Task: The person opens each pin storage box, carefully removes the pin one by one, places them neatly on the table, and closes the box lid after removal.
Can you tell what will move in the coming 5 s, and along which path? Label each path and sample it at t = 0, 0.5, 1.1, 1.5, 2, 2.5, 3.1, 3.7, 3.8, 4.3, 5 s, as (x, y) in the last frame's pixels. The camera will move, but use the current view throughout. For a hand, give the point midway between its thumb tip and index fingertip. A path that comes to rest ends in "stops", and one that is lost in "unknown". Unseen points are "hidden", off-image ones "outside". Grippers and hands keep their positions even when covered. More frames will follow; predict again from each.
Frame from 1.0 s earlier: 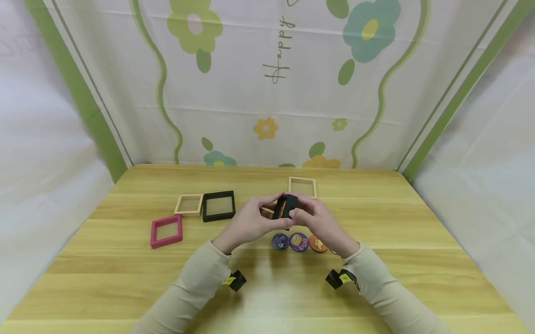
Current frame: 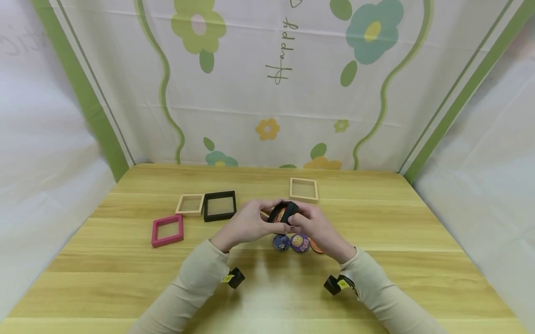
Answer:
small black hinged pin box: (283, 214) (280, 217) (278, 215) (279, 209) (283, 201) (285, 200) (285, 200) (284, 200) (284, 200) (282, 203) (275, 201)
red round pin with star: (280, 214) (278, 217) (276, 215) (278, 209) (283, 200) (284, 200) (284, 199) (283, 197) (283, 198) (283, 204) (276, 205)
left hand: (289, 214) (285, 217) (283, 216) (282, 209) (280, 201) (280, 200) (280, 200) (280, 196) (279, 195) (277, 191) (270, 189)
right hand: (284, 215) (285, 219) (288, 216) (289, 213) (296, 206) (295, 204) (296, 205) (293, 204) (293, 204) (291, 207) (289, 208)

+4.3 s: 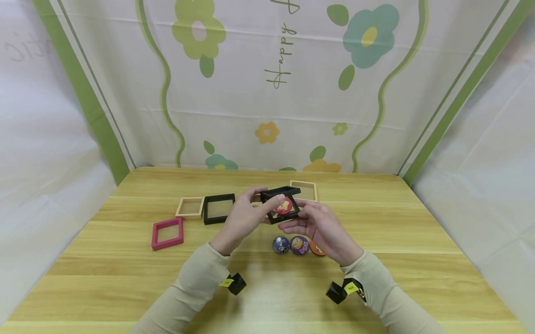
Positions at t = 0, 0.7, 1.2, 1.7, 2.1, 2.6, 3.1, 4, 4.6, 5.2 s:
small black hinged pin box: (282, 205) (274, 203) (279, 210) (285, 214) (286, 215) (285, 214) (276, 206) (256, 191) (253, 188) (253, 188)
red round pin with star: (283, 206) (275, 206) (280, 213) (285, 217) (286, 219) (286, 219) (288, 216) (279, 223) (264, 233) (262, 241)
left hand: (276, 193) (269, 191) (275, 195) (280, 197) (282, 197) (279, 197) (271, 189) (248, 174) (244, 171) (244, 171)
right hand: (291, 208) (288, 210) (293, 210) (288, 219) (286, 220) (290, 218) (290, 211) (280, 223) (268, 235) (265, 241)

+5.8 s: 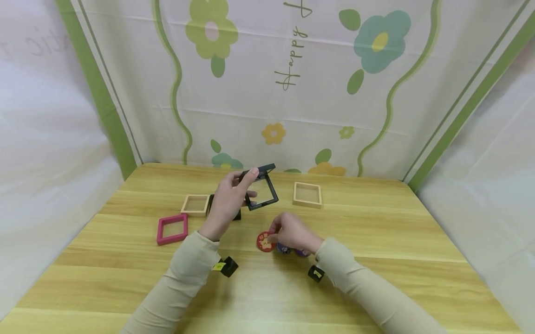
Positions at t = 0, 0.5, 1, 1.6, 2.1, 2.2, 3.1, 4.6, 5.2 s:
left hand: (253, 171) (253, 171) (252, 170) (253, 170) (256, 173) (258, 174) (265, 176) (265, 182) (256, 185)
right hand: (268, 241) (269, 242) (271, 238) (292, 233) (294, 238) (296, 237) (302, 240) stops

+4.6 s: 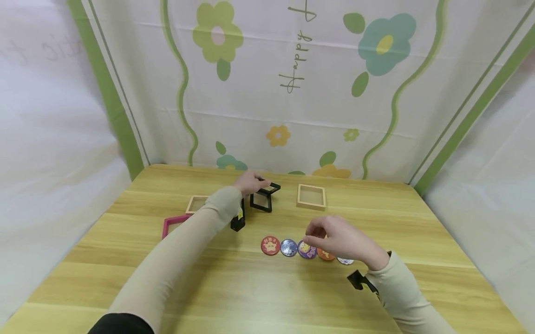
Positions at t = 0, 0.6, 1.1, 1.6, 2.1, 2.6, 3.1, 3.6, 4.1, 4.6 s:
left hand: (269, 184) (260, 187) (264, 185) (265, 188) (265, 199) stops

